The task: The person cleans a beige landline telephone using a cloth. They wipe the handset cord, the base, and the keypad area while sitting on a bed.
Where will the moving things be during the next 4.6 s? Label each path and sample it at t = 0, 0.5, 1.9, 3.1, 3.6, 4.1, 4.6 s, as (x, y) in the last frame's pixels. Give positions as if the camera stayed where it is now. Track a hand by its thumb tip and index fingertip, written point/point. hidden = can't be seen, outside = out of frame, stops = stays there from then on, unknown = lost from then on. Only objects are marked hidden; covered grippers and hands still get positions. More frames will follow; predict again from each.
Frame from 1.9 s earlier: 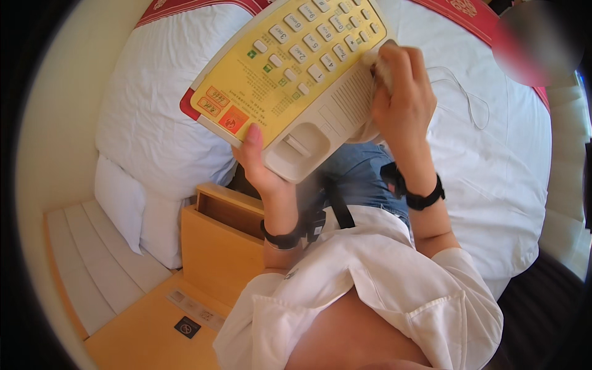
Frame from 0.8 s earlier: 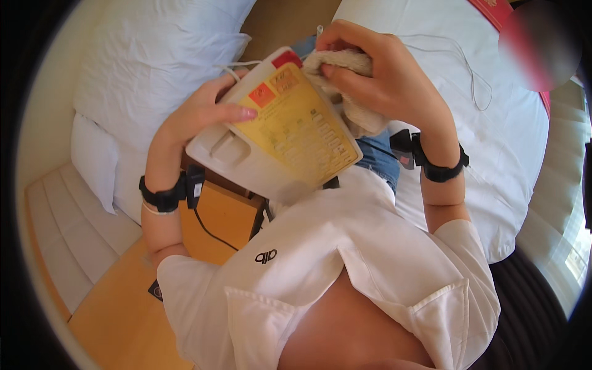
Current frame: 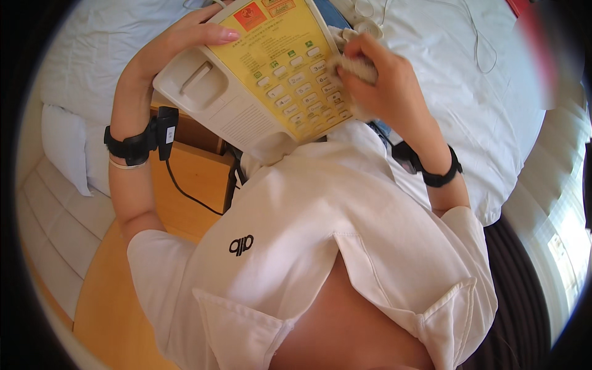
beige telephone base with yellow keypad: (259, 79) (261, 77) (267, 76) (294, 82) (294, 78) (291, 80) (284, 82)
beige cleaning cloth: (353, 67) (362, 87) (476, 115) (290, 62) (278, 24) (286, 35) (292, 15)
left hand: (232, 31)/(253, 15) (228, 32)/(246, 23) (245, 32)/(261, 8) outside/(301, 14) outside/(304, 2) outside/(305, 3) outside/(289, 10)
right hand: (341, 68)/(347, 50) (353, 90)/(359, 78) (552, 177)/(557, 108) (299, 62)/(280, 36) (308, 35)/(284, 23) (315, 44)/(296, 36) (301, 22)/(292, 13)

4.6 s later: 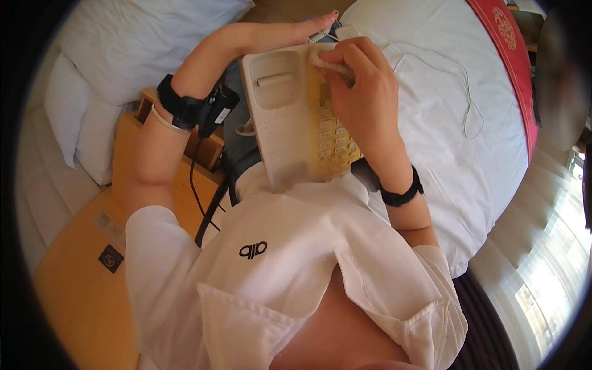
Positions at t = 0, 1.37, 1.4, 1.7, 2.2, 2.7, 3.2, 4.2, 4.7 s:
beige telephone base with yellow keypad: (305, 116) (310, 115) (310, 116) (310, 114) (309, 113) (304, 115) (301, 112) (326, 39) (374, 10)
beige cleaning cloth: (330, 65) (378, 70) (377, 71) (381, 92) (384, 94) (350, 69) (340, 107) (473, 116) (431, 30)
left hand: (341, 24)/(322, 58) (340, 57)/(311, 78) (339, 58)/(310, 78) (340, 62)/(313, 74) (332, 46)/(317, 69) (334, 50)/(324, 73) (322, 65)/(302, 73) (282, 16)/(278, 11) (331, 26)/outside
right hand: (334, 72)/(331, 63) (377, 78)/(383, 66) (377, 79)/(383, 67) (375, 97)/(383, 91) (376, 92)/(379, 83) (346, 82)/(341, 72) (352, 117)/(341, 106) (497, 106)/(486, 98) (423, 28)/(439, 20)

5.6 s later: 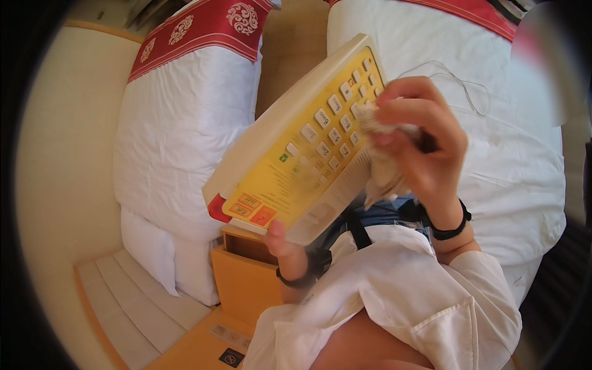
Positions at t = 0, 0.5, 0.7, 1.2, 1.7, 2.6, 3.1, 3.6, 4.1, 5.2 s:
beige telephone base with yellow keypad: (305, 148) (311, 159) (335, 185) (365, 215) (355, 221) (354, 222) (354, 225) (357, 225) (356, 222) (356, 231)
beige cleaning cloth: (381, 153) (392, 119) (426, 139) (428, 184) (430, 171) (381, 190) (376, 188) (375, 190) (409, 174) (382, 192)
left hand: (269, 224)/(264, 182) (272, 226)/(264, 193) (268, 244)/(278, 205) (296, 242)/(296, 234) (340, 185)/(337, 189) (346, 180)/(341, 186) (346, 183)/(342, 188) (350, 185)/(345, 190) (343, 188)/(342, 190) (346, 192)/(341, 194)
right hand: (371, 143)/(367, 130) (380, 88)/(379, 77) (418, 96)/(402, 74) (406, 173)/(391, 158) (440, 136)/(432, 120) (381, 182)/(379, 174) (374, 183)/(369, 175) (369, 188)/(364, 181) (419, 164)/(399, 162) (380, 184)/(377, 175)

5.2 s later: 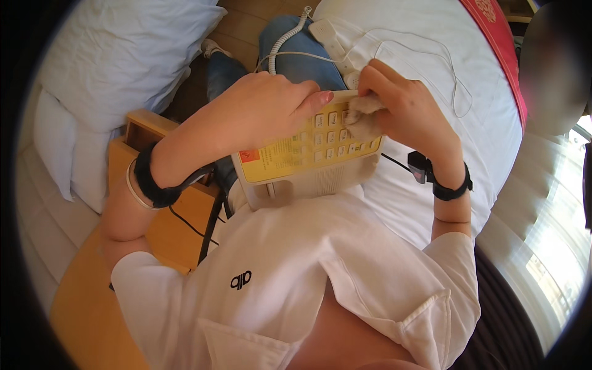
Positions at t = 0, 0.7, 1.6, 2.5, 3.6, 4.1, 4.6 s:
beige telephone base with yellow keypad: (307, 150) (305, 147) (304, 149) (301, 151) (304, 136) stops
beige cleaning cloth: (364, 117) (347, 115) (360, 113) (343, 114) (389, 122) (366, 116) (345, 109)
left hand: (321, 96)/(305, 99) (317, 97)/(303, 101) (315, 96)/(302, 98) (312, 96)/(299, 98) (294, 88)/(289, 90) (300, 93)/(293, 93) (296, 90)/(289, 91)
right hand: (364, 108)/(369, 94) (351, 105)/(353, 85) (354, 103)/(353, 90) (347, 103)/(350, 90) (395, 106)/(400, 95) (364, 101)/(370, 83) (345, 102)/(354, 107)

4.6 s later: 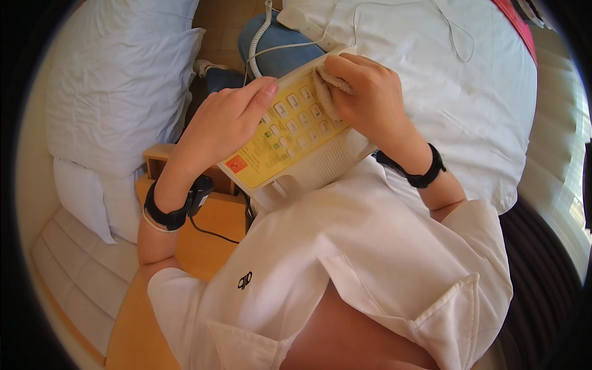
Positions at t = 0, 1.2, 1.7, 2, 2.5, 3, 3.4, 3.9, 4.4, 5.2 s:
beige telephone base with yellow keypad: (301, 131) (305, 121) (302, 117) (305, 111) (293, 113) (300, 119) (302, 121) (295, 127) (288, 124) (294, 125)
beige cleaning cloth: (329, 90) (357, 107) (353, 108) (318, 70) (356, 112) (329, 79) (349, 99) (348, 107) (380, 100) (378, 109)
left hand: (271, 89)/(271, 91) (262, 87)/(267, 85) (256, 92)/(257, 86) (259, 89)/(259, 83) (243, 95)/(246, 89) (250, 99)/(251, 89) (255, 98)/(256, 92) (243, 102)/(248, 97) (236, 101)/(244, 98) (259, 95)/(261, 92)
right hand: (327, 83)/(339, 85) (350, 89)/(356, 69) (341, 87)/(347, 41) (314, 61)/(319, 18) (347, 102)/(351, 63) (323, 56)/(311, 34) (338, 66)/(327, 46) (329, 90)/(321, 51) (374, 94)/(375, 89) (382, 113)/(372, 97)

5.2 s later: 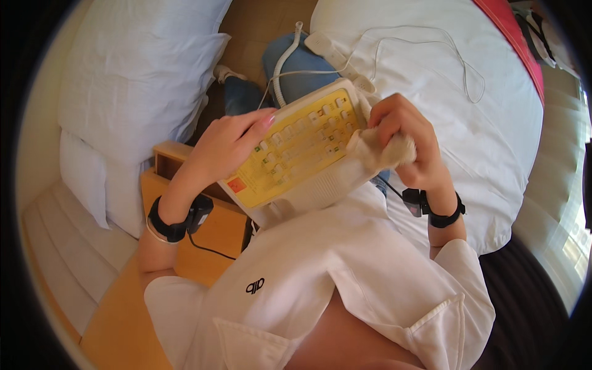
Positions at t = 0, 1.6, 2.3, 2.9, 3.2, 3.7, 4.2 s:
beige cleaning cloth: (384, 150) (328, 122) (316, 118) (308, 125) (338, 164) (352, 160) (333, 145)
left hand: (271, 119)/(274, 115) (285, 119)/(283, 116) (277, 114)/(276, 114) (265, 115)/(267, 120) (263, 117)/(268, 122) (268, 110)/(270, 114) (279, 104)/(271, 115)
right hand: (387, 154)/(379, 138) (342, 140)/(329, 111) (330, 136)/(319, 107) (323, 140)/(311, 114) (332, 172)/(337, 156) (356, 165)/(345, 148) (336, 150)/(331, 132)

